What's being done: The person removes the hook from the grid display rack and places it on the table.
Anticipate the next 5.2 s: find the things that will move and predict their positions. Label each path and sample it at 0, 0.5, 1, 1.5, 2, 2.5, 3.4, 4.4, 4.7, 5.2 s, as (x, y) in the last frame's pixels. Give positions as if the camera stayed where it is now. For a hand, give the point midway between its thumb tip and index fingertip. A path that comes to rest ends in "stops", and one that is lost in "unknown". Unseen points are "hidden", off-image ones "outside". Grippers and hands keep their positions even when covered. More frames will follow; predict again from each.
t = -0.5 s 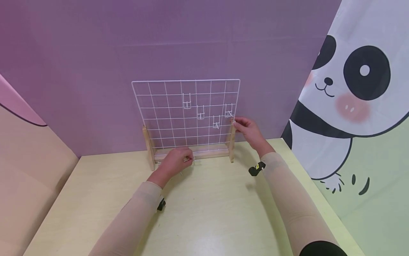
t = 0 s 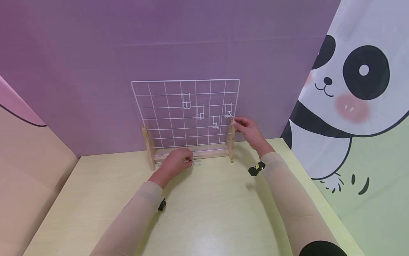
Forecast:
left hand: (186, 161) (187, 163) (188, 165) (189, 167) (189, 167) (189, 167) (187, 156) (184, 129) (181, 119) (182, 109)

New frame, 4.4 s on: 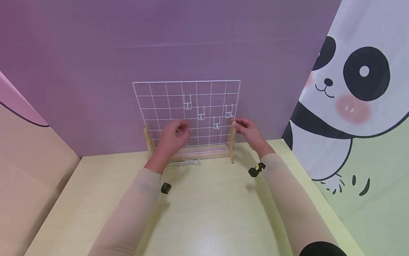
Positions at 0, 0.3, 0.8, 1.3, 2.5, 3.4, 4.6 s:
white wire hook: (187, 103) (187, 103) (187, 103) (187, 104) (188, 103) (185, 107) (185, 125)
left hand: (184, 129) (182, 120) (182, 110) (184, 109) (183, 105) (179, 109) (180, 127)

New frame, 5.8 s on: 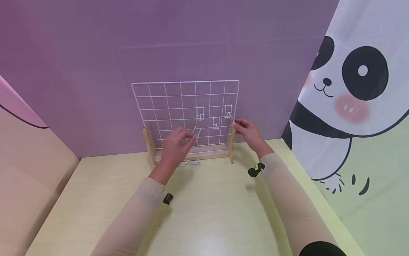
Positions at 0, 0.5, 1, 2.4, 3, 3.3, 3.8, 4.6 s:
white wire hook: (196, 135) (200, 138) (203, 142) (209, 151) (210, 154) (210, 154) (210, 157) (209, 159)
left hand: (190, 137) (192, 141) (195, 144) (201, 152) (202, 155) (202, 157) (201, 158) (201, 161)

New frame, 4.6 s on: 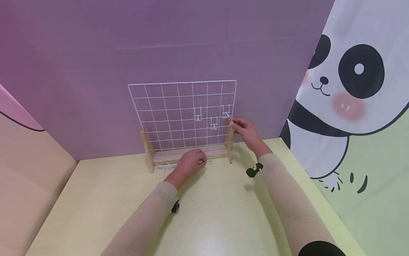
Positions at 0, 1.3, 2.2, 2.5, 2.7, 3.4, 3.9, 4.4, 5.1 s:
left hand: (199, 162) (202, 166) (202, 167) (201, 165) (201, 160) (197, 143) (193, 133) (192, 124) (194, 122)

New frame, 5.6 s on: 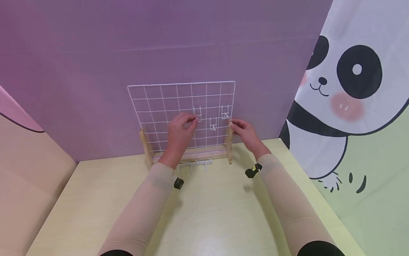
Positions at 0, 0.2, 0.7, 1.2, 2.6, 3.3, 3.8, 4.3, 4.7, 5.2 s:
white wire hook: (198, 116) (198, 113) (197, 114) (197, 119) (202, 131) (208, 142) (213, 145) (218, 149) (219, 150) (221, 152)
left hand: (193, 119) (193, 117) (193, 118) (193, 122) (194, 132) (200, 143) (206, 147) (209, 150) (211, 151) (213, 153)

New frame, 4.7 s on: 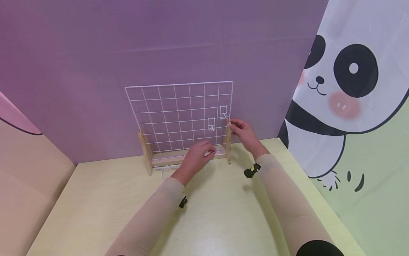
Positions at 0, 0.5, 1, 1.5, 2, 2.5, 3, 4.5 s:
white wire hook: (218, 150) (220, 152) (221, 154) (223, 156) (222, 158) stops
left hand: (209, 152) (212, 153) (213, 156) (214, 157) (213, 158) (214, 160) (216, 162) (216, 164)

